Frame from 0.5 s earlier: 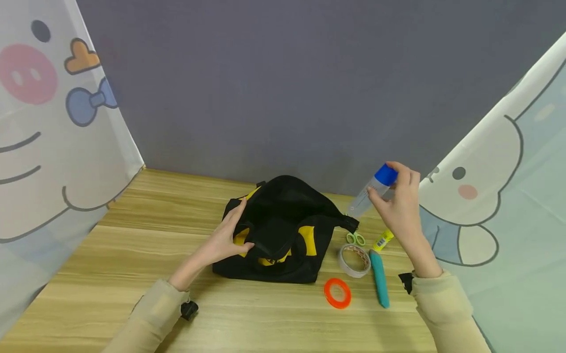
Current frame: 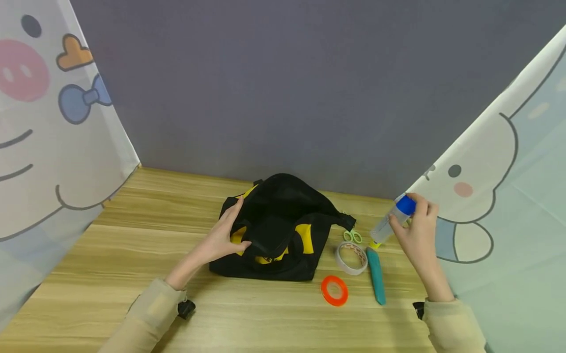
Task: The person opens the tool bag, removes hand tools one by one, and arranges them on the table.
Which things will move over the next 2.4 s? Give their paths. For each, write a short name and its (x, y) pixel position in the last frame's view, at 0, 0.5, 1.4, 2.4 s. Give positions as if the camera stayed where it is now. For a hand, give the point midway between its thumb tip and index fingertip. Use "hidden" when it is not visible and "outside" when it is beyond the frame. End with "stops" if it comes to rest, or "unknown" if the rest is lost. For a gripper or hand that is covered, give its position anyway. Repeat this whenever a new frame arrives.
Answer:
clear glue bottle with blue cap: (393, 220) (404, 237) (398, 246) hidden
right hand: (407, 208) (419, 228) (414, 238) unknown

